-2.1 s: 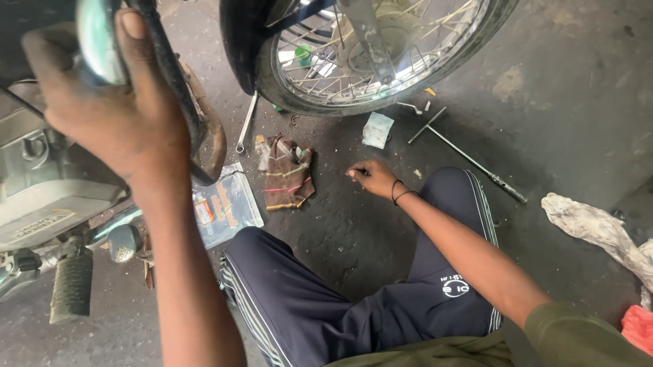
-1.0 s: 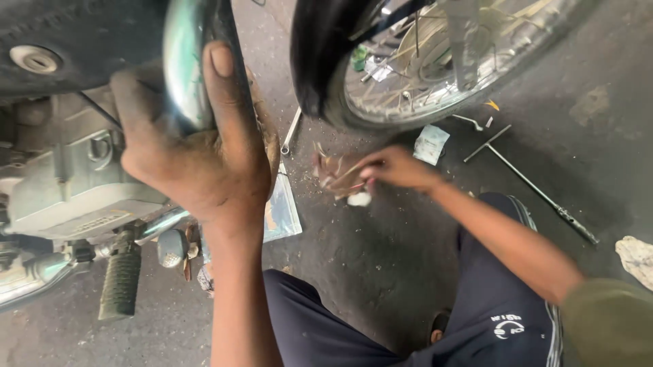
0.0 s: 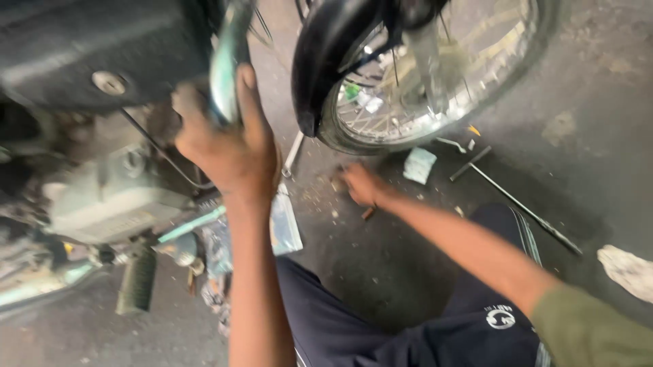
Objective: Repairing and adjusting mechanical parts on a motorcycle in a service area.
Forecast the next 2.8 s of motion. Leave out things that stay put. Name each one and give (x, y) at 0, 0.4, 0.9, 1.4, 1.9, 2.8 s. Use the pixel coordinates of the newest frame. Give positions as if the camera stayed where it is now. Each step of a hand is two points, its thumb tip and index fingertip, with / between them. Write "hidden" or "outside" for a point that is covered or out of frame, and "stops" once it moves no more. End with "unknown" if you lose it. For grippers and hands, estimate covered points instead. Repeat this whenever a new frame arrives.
brown plaid rag: (347, 186) (385, 229) (402, 242) (393, 259) (376, 263) (400, 266)
left hand: (245, 70)/(225, 88) (250, 101)/(199, 102) (356, 238)/(372, 233) (375, 229)/(383, 222) (375, 234)/(407, 245) (376, 246)/(412, 243)
right hand: (352, 186)/(331, 177) (396, 188)/(400, 200) (377, 283)/(360, 243) (394, 244)/(385, 212) (410, 241)/(408, 191) (394, 257)/(398, 234)

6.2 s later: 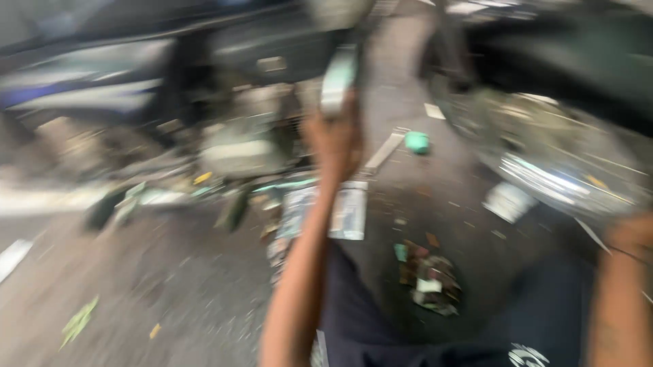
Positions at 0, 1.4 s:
left hand: (346, 95)/(338, 101) (367, 120)/(369, 122)

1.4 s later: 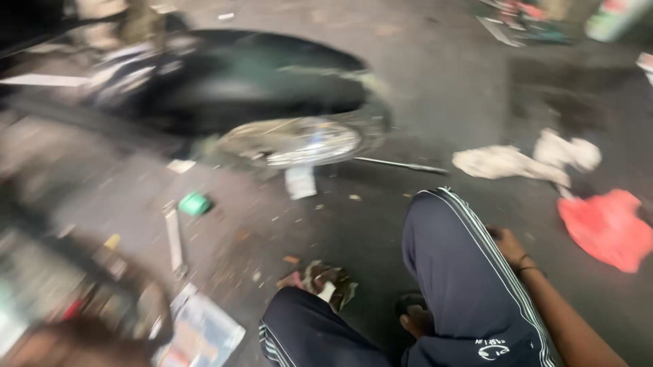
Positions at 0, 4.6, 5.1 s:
steel ring spanner: hidden (507, 347) (280, 301)
right hand: (489, 228)/(483, 223) (378, 273)/(371, 288) (261, 283)/(263, 287)

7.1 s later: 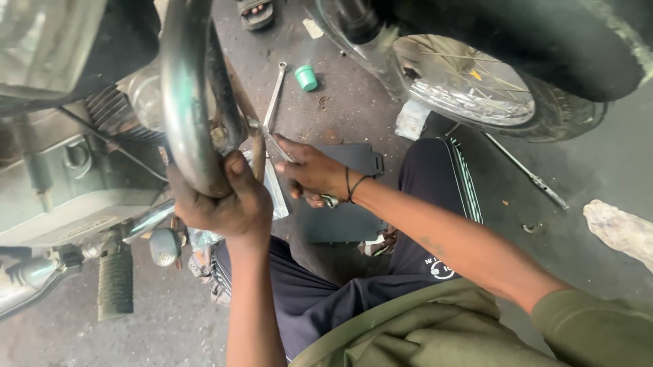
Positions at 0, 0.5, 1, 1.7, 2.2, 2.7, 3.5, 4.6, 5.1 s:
steel ring spanner: (286, 158) (278, 158) (274, 162) (277, 163) (276, 167) (271, 160) (278, 150) (264, 156) (266, 154)
left hand: (236, 159)/(204, 155) (230, 160)/(200, 158) (227, 169)/(195, 160) (265, 169)/(216, 163) (223, 189)/(200, 169) (196, 189)/(182, 169) (190, 189)/(171, 167) (200, 186)/(182, 168) (180, 188)/(177, 168)
right hand: (278, 168)/(274, 135) (282, 177)/(273, 136) (280, 176)/(275, 140) (273, 191)/(279, 187) (277, 186)/(277, 163) (286, 191)/(280, 151) (290, 170)/(281, 162) (278, 200)/(272, 160) (283, 178)/(273, 150)

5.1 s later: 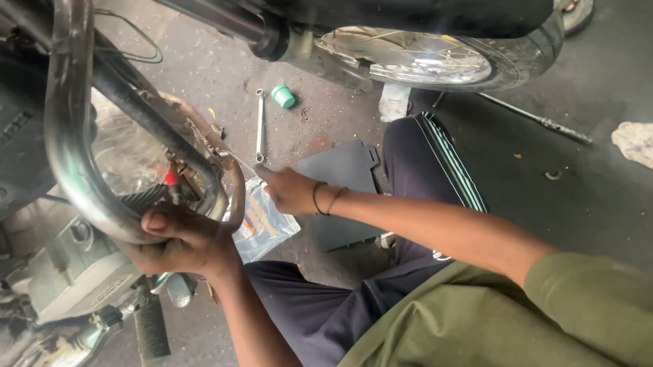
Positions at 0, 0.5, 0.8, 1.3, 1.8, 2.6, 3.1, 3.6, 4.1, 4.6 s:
steel ring spanner: (255, 172) (260, 168) (265, 178) (259, 175) (267, 174) (254, 178) (258, 182) (263, 183) (260, 166) (264, 193)
left hand: (149, 221)/(157, 206) (160, 209)/(162, 197) (162, 209)/(162, 197) (173, 201)/(181, 194) (160, 212)/(180, 212) (162, 211)/(190, 214) (164, 219)/(182, 214) (145, 225)/(178, 231) (156, 229)/(185, 238) (165, 238)/(185, 225)
right hand: (276, 190)/(260, 167) (268, 183)/(262, 178) (273, 191)/(266, 177) (279, 205)/(265, 169) (273, 188)/(260, 161) (248, 190)/(240, 181) (269, 205)/(259, 176) (268, 191)/(258, 170) (246, 172)/(251, 179) (277, 212)/(264, 181)

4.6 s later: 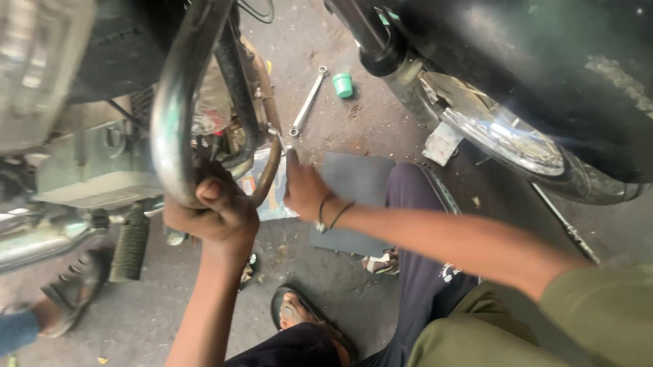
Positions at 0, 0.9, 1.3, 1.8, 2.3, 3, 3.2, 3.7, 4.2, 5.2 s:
steel ring spanner: (289, 163) (302, 159) (289, 142) (290, 171) (297, 176) (293, 124) (284, 124) (274, 141) (283, 181) (307, 139)
left hand: (214, 188)/(224, 173) (208, 187)/(223, 193) (200, 188)/(220, 187) (198, 196)/(219, 190) (182, 179)/(206, 190) (180, 186)/(200, 195) (181, 188)/(206, 197) (220, 191)/(242, 198) (225, 166)/(193, 156) (195, 164)/(193, 141)
right hand: (292, 187)/(294, 153) (290, 155)/(288, 158) (281, 152)/(279, 154) (285, 185)/(286, 155) (297, 175)/(301, 143) (276, 126)/(277, 129) (271, 129)/(273, 136) (267, 150)/(263, 150) (279, 170)/(281, 147) (285, 124)/(284, 134)

